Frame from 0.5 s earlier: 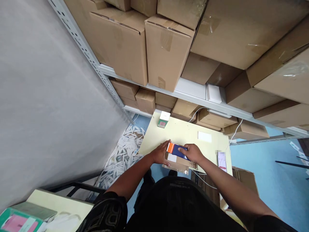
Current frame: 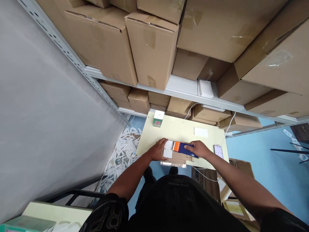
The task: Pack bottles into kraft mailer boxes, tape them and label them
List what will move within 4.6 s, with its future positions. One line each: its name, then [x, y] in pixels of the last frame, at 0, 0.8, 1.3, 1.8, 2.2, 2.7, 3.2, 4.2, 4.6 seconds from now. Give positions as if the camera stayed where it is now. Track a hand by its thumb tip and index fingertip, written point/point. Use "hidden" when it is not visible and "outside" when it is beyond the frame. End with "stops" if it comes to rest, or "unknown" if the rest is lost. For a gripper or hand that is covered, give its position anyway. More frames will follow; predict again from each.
small kraft mailer box: [175, 155] [175, 151] [176, 151] [176, 151] [174, 152] [172, 148] [177, 146] [174, 153] [171, 164]
orange and blue tape dispenser: [183, 148] [197, 152] [197, 154] [200, 149] stops
left hand: [166, 161]/[168, 139] [163, 158]/[165, 138] [164, 159]/[165, 138] [165, 146]/[164, 144] [163, 153]/[161, 146] [161, 153]/[158, 147] [163, 146]/[163, 143] [162, 160]/[162, 158] [159, 177]/[159, 171]
right hand: [185, 147]/[191, 152] [197, 148]/[204, 152] [200, 149]/[201, 156] [195, 150]/[197, 150] [187, 153]/[187, 153] [186, 159]/[185, 153] [193, 151]/[187, 150] [191, 158]/[188, 153] [187, 159]/[183, 157]

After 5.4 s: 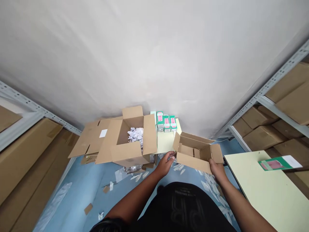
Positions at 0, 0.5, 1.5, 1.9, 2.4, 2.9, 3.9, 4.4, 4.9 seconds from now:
small kraft mailer box: [196, 153] [187, 140] [182, 143] [177, 141] [177, 143] [222, 163] outside [295, 179] [295, 179]
green and white product carton: [279, 163] [279, 163] [279, 163] [279, 163] [279, 163] [279, 163] [279, 163] [272, 155] [294, 174]
crumpled white paper wad: hidden hidden [137, 135] [134, 125] [177, 141] [212, 160] [280, 183] [267, 179] [267, 179]
left hand: [175, 158]/[176, 154] [162, 148]/[167, 149] [144, 131]/[142, 130] [128, 123]/[129, 123] [169, 142]/[173, 141] [206, 158]/[210, 156] [285, 159]/[284, 157] [294, 157]/[289, 150] [306, 155]/[296, 150]
right hand: [210, 158]/[210, 156] [197, 143]/[199, 144] [192, 143]/[193, 146] [188, 142]/[190, 145] [191, 148]/[191, 151] [240, 178]/[236, 180] unknown

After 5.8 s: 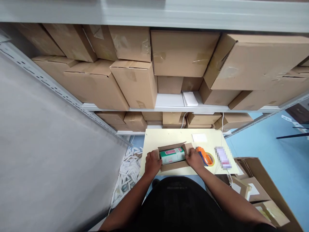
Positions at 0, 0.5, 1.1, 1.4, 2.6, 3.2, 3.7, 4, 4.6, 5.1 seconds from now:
small kraft mailer box: [173, 158] [175, 161] [164, 186] outside outside outside outside [155, 219] [176, 166] [174, 158]
green and white product carton: [172, 156] [173, 157] [158, 179] [141, 222] outside outside outside [157, 203] [173, 163] [171, 157]
crumpled white paper wad: hidden hidden hidden hidden hidden hidden outside [143, 228] [176, 162] [173, 156]
left hand: [160, 160]/[156, 152] [162, 167]/[163, 163] [156, 221]/[153, 209] outside outside unknown
right hand: [187, 154]/[189, 152] [188, 156]/[189, 160] [172, 166]/[174, 168] [150, 203]/[154, 200] outside outside outside [173, 200]/[176, 204] [189, 163]/[190, 162] [187, 159]/[187, 159]

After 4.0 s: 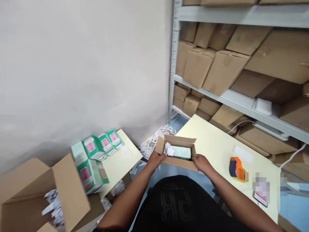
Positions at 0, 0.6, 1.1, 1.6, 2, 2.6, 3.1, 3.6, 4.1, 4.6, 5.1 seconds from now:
small kraft mailer box: [178, 153] [207, 144] [209, 138] [209, 136] [210, 137] [209, 139] [210, 138] [207, 137] [207, 136] [207, 141] [210, 139]
orange and blue tape dispenser: [238, 170] [238, 170] [238, 170] [238, 170] [238, 170] [234, 164] [234, 148] [210, 133] stops
green and white product carton: [179, 152] [207, 143] [207, 136] [208, 136] hidden hidden hidden hidden hidden hidden hidden
crumpled white paper wad: [169, 150] [208, 142] [210, 136] [210, 135] [212, 135] hidden hidden hidden hidden hidden hidden
left hand: [166, 154]/[164, 148] [194, 139]/[194, 140] [199, 133]/[201, 129] [200, 128]/[202, 131] [208, 126]/[210, 126] [202, 135]/[205, 136] [202, 134]/[206, 136] [206, 124]/[206, 129] [196, 125]/[197, 127] [196, 131]/[196, 132] [202, 142]/[207, 130]
right hand: [194, 156]/[193, 161] [219, 151]/[219, 153] [221, 146]/[220, 147] [216, 154]/[217, 148] [217, 146]/[221, 147] [231, 164]/[233, 167] [246, 143]/[242, 151] [216, 128]/[217, 137] [215, 131]/[217, 140] [215, 130]/[217, 140] [213, 130]/[216, 139]

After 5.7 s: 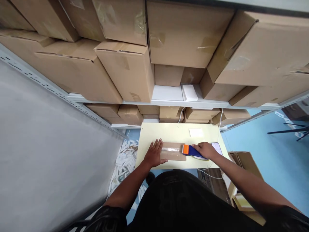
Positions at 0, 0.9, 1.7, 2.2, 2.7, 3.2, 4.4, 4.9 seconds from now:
small kraft mailer box: [172, 154] [173, 151] [171, 151] [168, 144] [169, 144] [169, 144] [163, 141] [165, 144]
orange and blue tape dispenser: [192, 151] [196, 156] [193, 147] [193, 147] [194, 145] [185, 166] hidden [184, 176]
right hand: [192, 144]/[199, 152] [195, 146]/[198, 152] [183, 151]/[183, 155] [181, 156]/[180, 149] [192, 150]/[193, 149] [190, 163]/[192, 173] unknown

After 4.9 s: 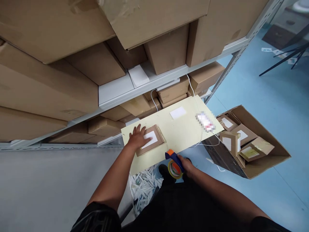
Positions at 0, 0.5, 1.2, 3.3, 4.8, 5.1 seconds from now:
orange and blue tape dispenser: [175, 164] [171, 151] [165, 135] hidden [166, 140] [171, 147]
left hand: [150, 139]/[147, 128] [145, 163]/[145, 144] [159, 146]/[148, 133] [159, 153]/[152, 139] [160, 164]/[156, 148] [159, 157]/[155, 143]

